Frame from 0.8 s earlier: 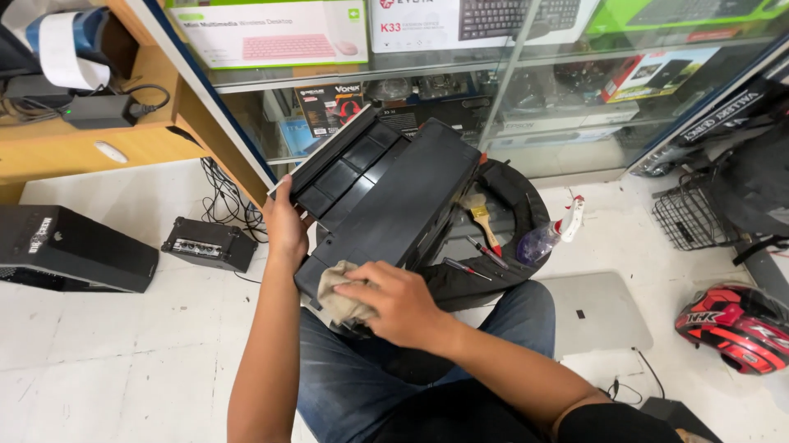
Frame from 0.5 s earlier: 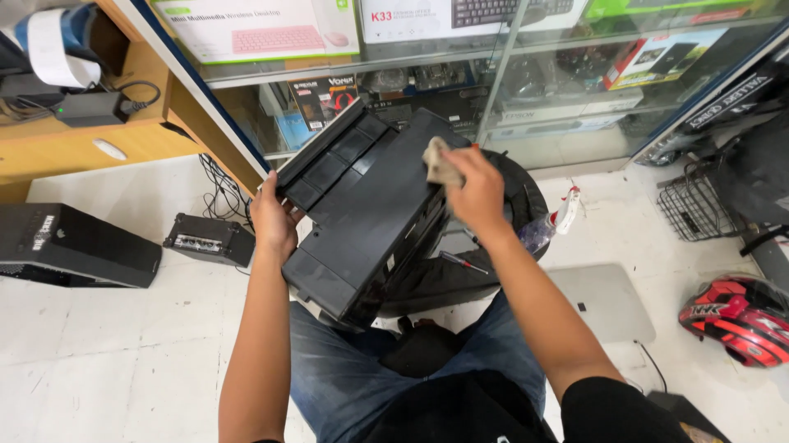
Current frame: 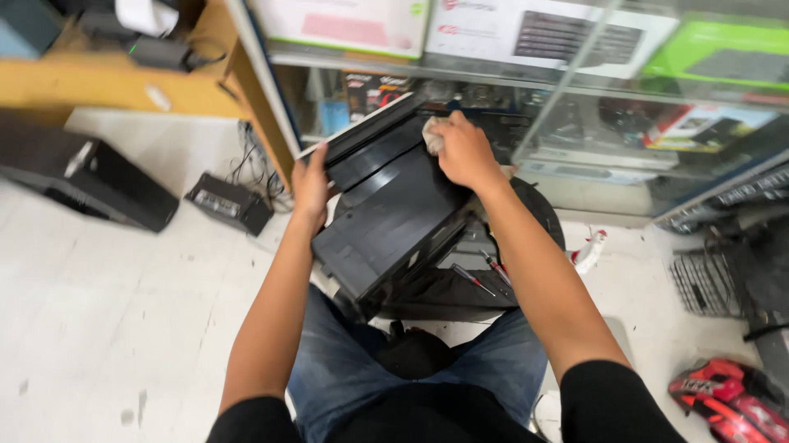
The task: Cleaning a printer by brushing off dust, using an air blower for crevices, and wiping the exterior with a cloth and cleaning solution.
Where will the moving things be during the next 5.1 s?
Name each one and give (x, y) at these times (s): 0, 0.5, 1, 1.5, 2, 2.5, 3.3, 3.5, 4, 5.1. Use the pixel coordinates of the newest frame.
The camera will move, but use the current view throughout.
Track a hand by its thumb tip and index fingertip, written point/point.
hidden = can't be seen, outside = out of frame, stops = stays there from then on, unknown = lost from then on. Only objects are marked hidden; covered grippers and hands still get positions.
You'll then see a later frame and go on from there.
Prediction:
black and white printer: (392, 209) (404, 197) (399, 218) (413, 219) (411, 217) (428, 250) (385, 253) (384, 251) (403, 246) (401, 233)
beige cleaning cloth: (433, 135) (339, 355) (524, 179) (528, 154) (507, 162) (536, 174) (454, 158) (440, 149) hidden (519, 284)
left hand: (321, 142)/(313, 152) (319, 148)/(328, 159) (290, 261)/(305, 262) (305, 265)/(320, 267) (318, 266)/(334, 263) (314, 287)/(307, 266) (277, 325)/(279, 311) (306, 320)/(291, 311) (348, 308)/(320, 298) (385, 308)/(363, 293)
right hand: (444, 151)/(433, 135) (352, 337)/(324, 338) (522, 162)/(538, 150) (517, 147)/(541, 136) (481, 139)/(509, 138) (540, 158)/(524, 159) (456, 142)/(438, 151) (443, 137)/(424, 148) (430, 146)/(429, 157) (539, 283)/(538, 273)

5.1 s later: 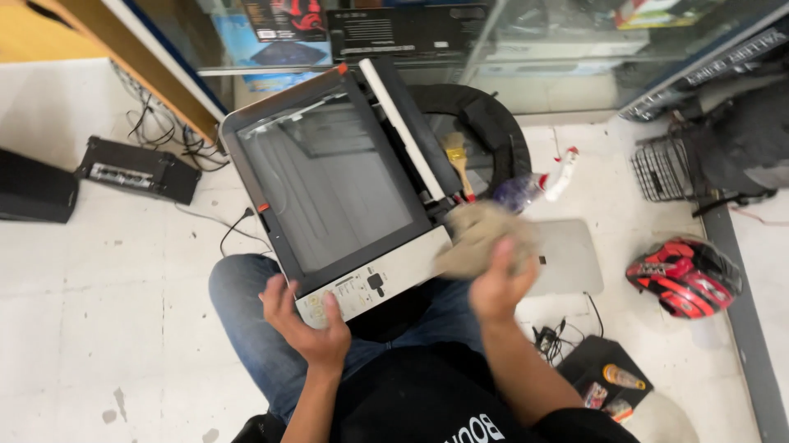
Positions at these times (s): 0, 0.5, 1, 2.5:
beige cleaning cloth: (483, 240) (282, 292) (167, 310) (166, 320)
spray bottle with purple liquid: (533, 186) (533, 186) (535, 217) (416, 319)
left hand: (330, 297)/(299, 284) (302, 291)/(312, 286) (184, 302)/(184, 294) (169, 316)/(175, 305)
right hand: (506, 238)/(503, 223) (509, 219)/(548, 219) (540, 193)/(553, 174) (398, 268)/(399, 253)

